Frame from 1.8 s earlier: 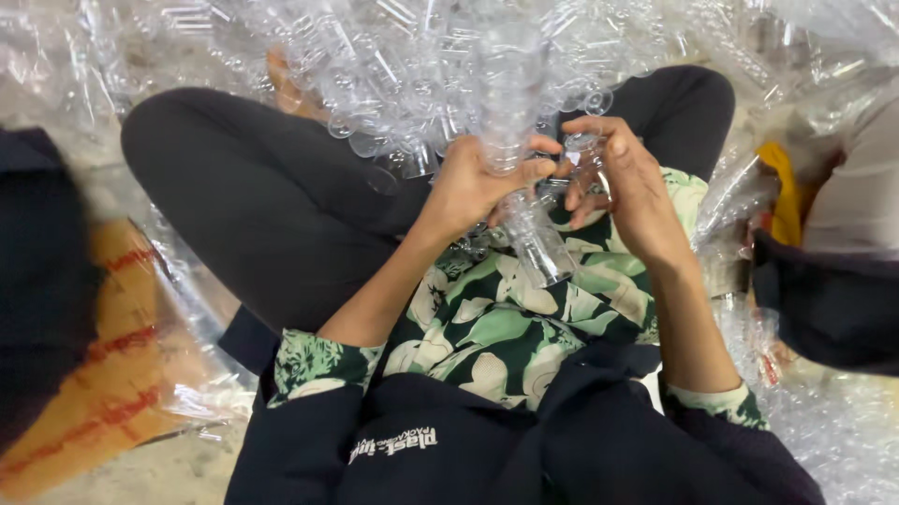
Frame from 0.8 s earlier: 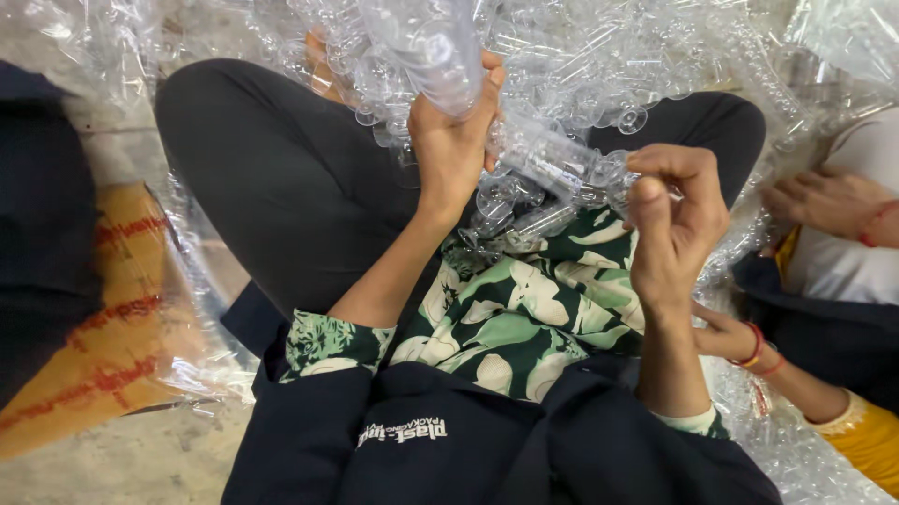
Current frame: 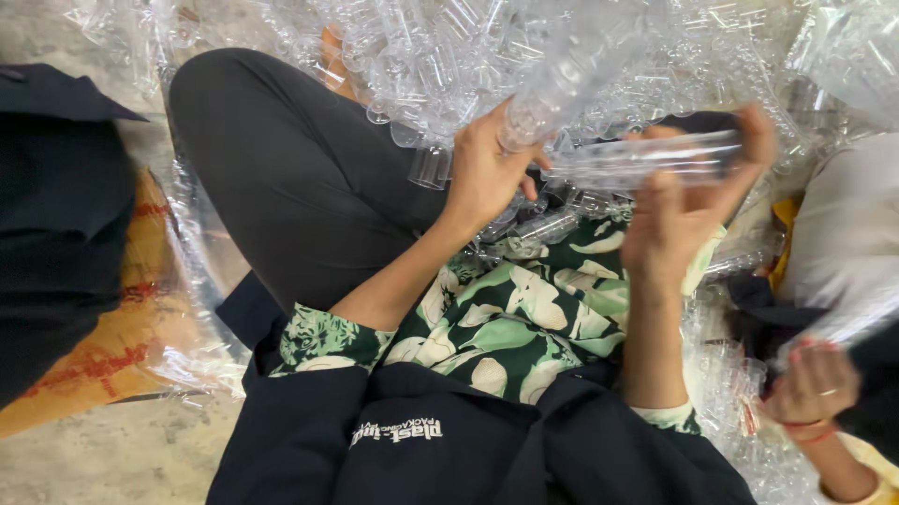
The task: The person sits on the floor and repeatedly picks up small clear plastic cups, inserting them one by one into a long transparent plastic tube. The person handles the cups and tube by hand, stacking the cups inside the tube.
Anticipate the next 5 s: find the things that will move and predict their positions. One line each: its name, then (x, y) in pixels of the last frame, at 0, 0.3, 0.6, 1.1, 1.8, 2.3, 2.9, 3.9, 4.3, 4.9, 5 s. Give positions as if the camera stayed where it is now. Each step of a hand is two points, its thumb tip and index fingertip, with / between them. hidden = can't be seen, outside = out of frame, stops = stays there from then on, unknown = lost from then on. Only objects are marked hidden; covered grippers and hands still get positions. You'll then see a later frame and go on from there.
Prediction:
long stack of clear plastic cups: (576, 73) (606, 138) (704, 179) (724, 192) (725, 211) (720, 222) (683, 230) hidden hidden hidden hidden
short stack of clear plastic cups: (646, 160) (847, 168) hidden hidden hidden hidden hidden hidden hidden hidden hidden
left hand: (547, 136)/(549, 102) (521, 160)/(545, 123) (508, 179)/(550, 138) (600, 254)/(613, 184) (601, 236)/(603, 222) (600, 223)/(607, 211) (637, 169)/(637, 141) (720, 317)/(735, 289) (821, 175)/(859, 147) (781, 235)/(801, 219) (778, 236)/(797, 220)
right hand: (654, 173)/(750, 121) (856, 206)/outside (854, 219)/outside (838, 216)/(868, 166) (825, 230)/(858, 172) (825, 238)/(820, 210) (724, 273)/(749, 242) unknown

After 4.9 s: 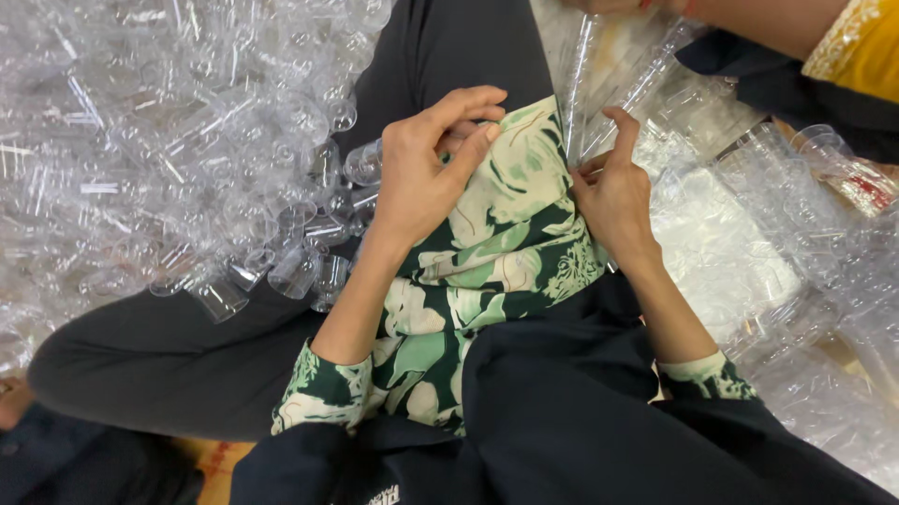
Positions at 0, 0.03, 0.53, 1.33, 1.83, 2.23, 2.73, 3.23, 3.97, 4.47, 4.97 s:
left hand: (490, 130)/(496, 90) (487, 135)/(492, 96) (460, 198)/(467, 165) (427, 229)/(430, 206) (426, 225)/(428, 202) (423, 224)/(427, 200) (428, 222)/(434, 199) (425, 222)/(433, 209) (435, 214)/(445, 202) (438, 216)/(445, 204) (428, 229)/(433, 216)
right hand: (571, 172)/(611, 110) (571, 173)/(611, 110) (570, 199)/(604, 131) unknown

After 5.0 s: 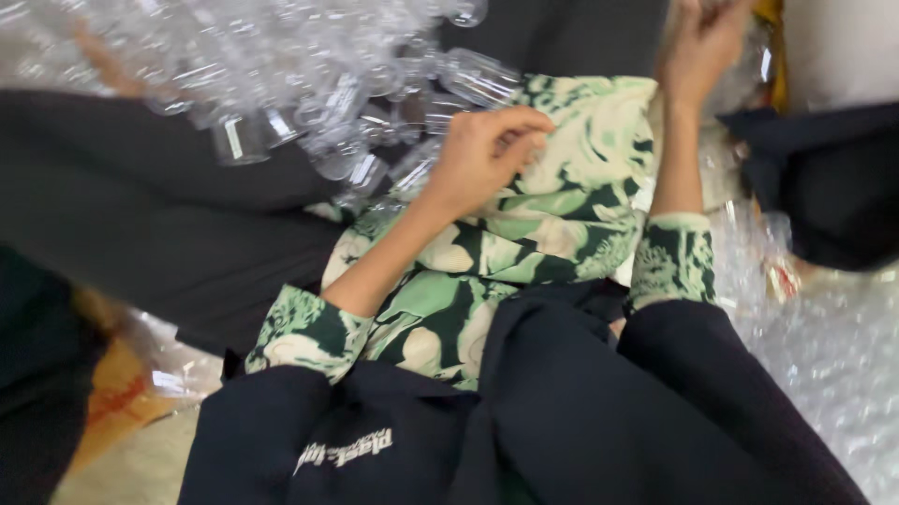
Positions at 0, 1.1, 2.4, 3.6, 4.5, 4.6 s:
long stack of clear plastic cups: hidden (374, 80) (309, 77) (354, 96) (145, 86) (95, 81)
left hand: (538, 136)/(548, 125) (344, 95)/(332, 52) (267, 76)/(286, 55) (353, 140)/(321, 81) (216, 93)/(191, 43) (173, 84)/(148, 31)
right hand: outside (404, 121)/(407, 54) (358, 70)/outside (393, 44)/(371, 24) (311, 134)/(298, 91) (317, 169)/(275, 118)

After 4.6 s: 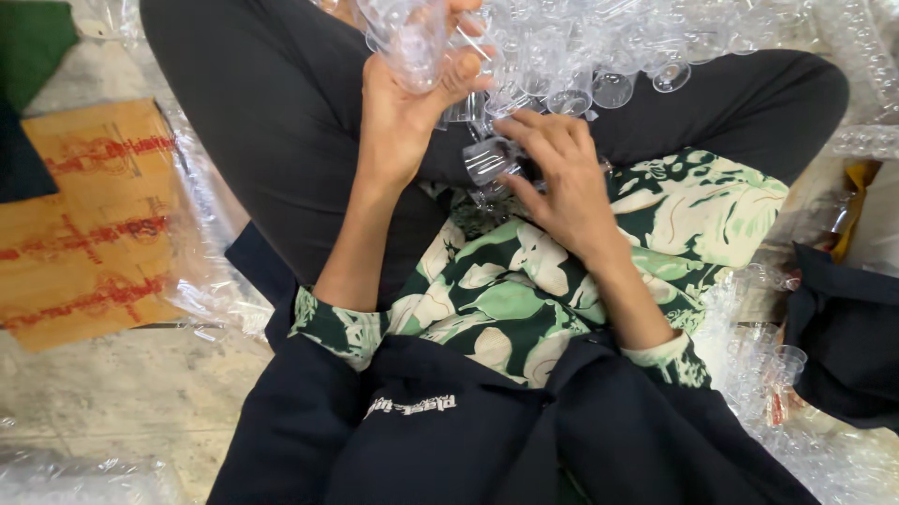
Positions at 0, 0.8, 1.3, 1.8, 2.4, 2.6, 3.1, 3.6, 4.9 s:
long stack of clear plastic cups: (407, 35) (416, 40) (451, 64) (545, 103) (620, 103) (575, 72) (560, 89) (453, 80) (696, 142)
small clear stemmed cup: (492, 159) (493, 59) (523, 83) (571, 181) hidden hidden hidden hidden hidden
small clear stemmed cup: hidden hidden hidden (553, 197) (553, 197) (553, 197) (599, 156) (493, 150) hidden
left hand: (473, 66)/(471, 15) (483, 58)/(483, 28) (512, 86)/(508, 26) (547, 148)/(547, 101) (526, 139)/(544, 108) (517, 125)/(524, 108) (551, 152)/(540, 101) (499, 108)/(501, 76) (540, 167)/(579, 117)
right hand: (509, 177)/(512, 124) (518, 180)/(531, 158) (540, 179)/(561, 135) (584, 165)/(598, 85) (640, 149)/(796, 66) (602, 181)/(607, 138) (587, 172)/(613, 140) (531, 173)/(551, 131) (812, 172)/outside

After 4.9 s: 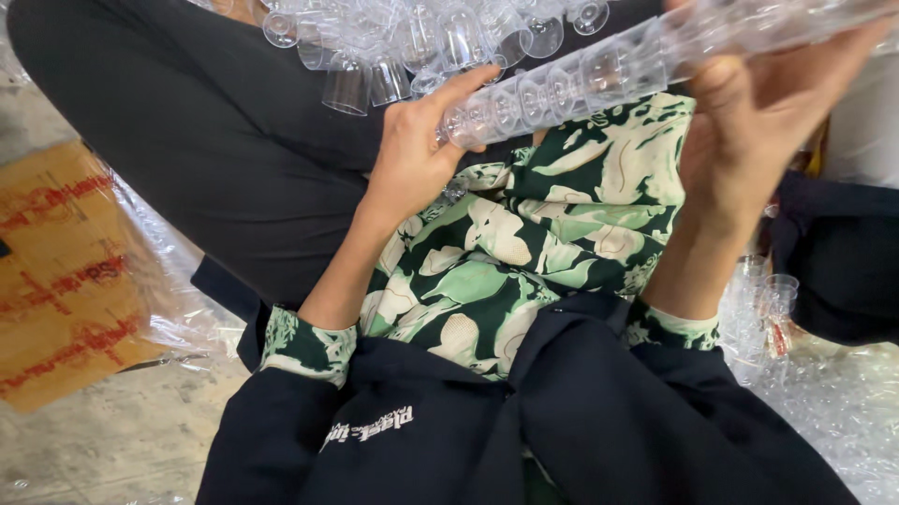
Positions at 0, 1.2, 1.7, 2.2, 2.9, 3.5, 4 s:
long stack of clear plastic cups: (618, 73) (696, 105) (704, 104) (724, 113) (741, 145) (736, 146) (758, 148)
left hand: (468, 130)/(493, 68) (581, 189)/(564, 180) (547, 123)/(578, 203) (562, 165)/(563, 182) (631, 201)/(647, 126) (656, 199)/(661, 131) (667, 204)/(663, 132)
right hand: (741, 81)/outside (838, 103)/(813, 58) (817, 112)/(800, 95) (832, 128)/(875, 82) (836, 175)/(850, 138) (830, 169)/(831, 136) (731, 176)/(755, 104)

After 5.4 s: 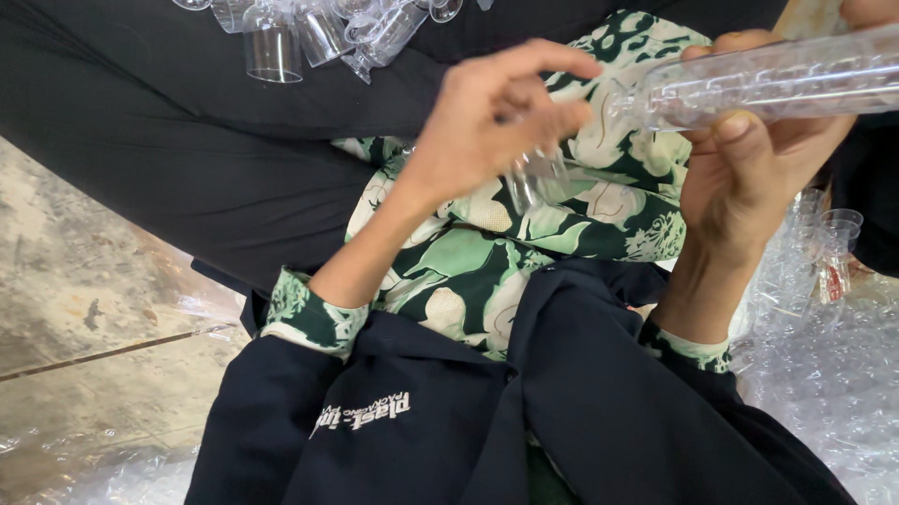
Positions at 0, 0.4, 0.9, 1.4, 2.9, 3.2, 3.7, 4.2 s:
long stack of clear plastic cups: (773, 84) (802, 78) (668, 197) (517, 29) (425, 103) (478, 113) outside (807, 3)
small clear stemmed cup: hidden (606, 81) (524, 0) (285, 18) (196, 53) (292, 49) hidden hidden
left hand: (582, 113)/(586, 79) (563, 121)/(566, 83) (488, 54)/(506, 49) (296, 26)/outside (223, 56)/(202, 25) (347, 63)/(317, 11) (795, 78)/outside (738, 89)/(746, 39)
right hand: (728, 121)/(827, 41) (741, 119)/(858, 30) (510, 180)/(570, 86) (401, 6)/outside (596, 152)/(623, 64) (590, 151)/(605, 67) (779, 16)/outside outside

